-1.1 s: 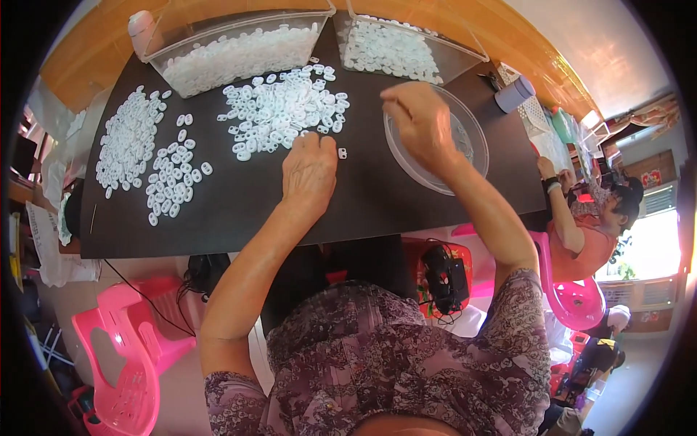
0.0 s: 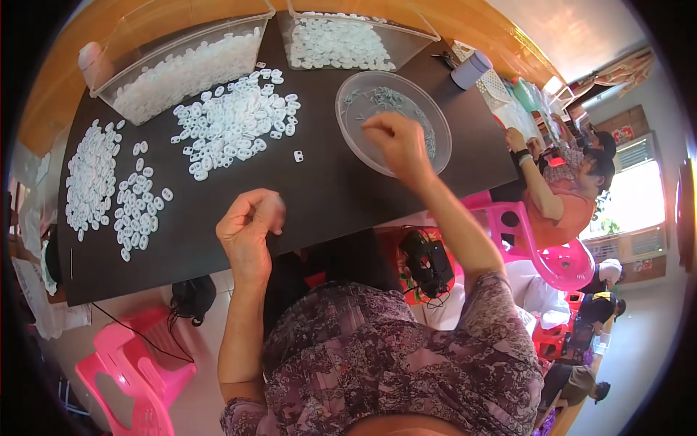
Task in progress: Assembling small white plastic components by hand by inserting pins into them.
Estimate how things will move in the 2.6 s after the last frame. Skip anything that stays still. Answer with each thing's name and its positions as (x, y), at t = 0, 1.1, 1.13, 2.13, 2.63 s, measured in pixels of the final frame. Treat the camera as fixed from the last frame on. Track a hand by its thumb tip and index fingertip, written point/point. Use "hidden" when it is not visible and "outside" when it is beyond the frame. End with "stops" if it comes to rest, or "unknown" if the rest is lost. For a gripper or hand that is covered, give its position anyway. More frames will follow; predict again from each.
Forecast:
left hand: (271, 195)/(276, 195) (279, 204)/(281, 199) (279, 204)/(281, 199) (281, 214)/(283, 211) (284, 221)/(286, 217)

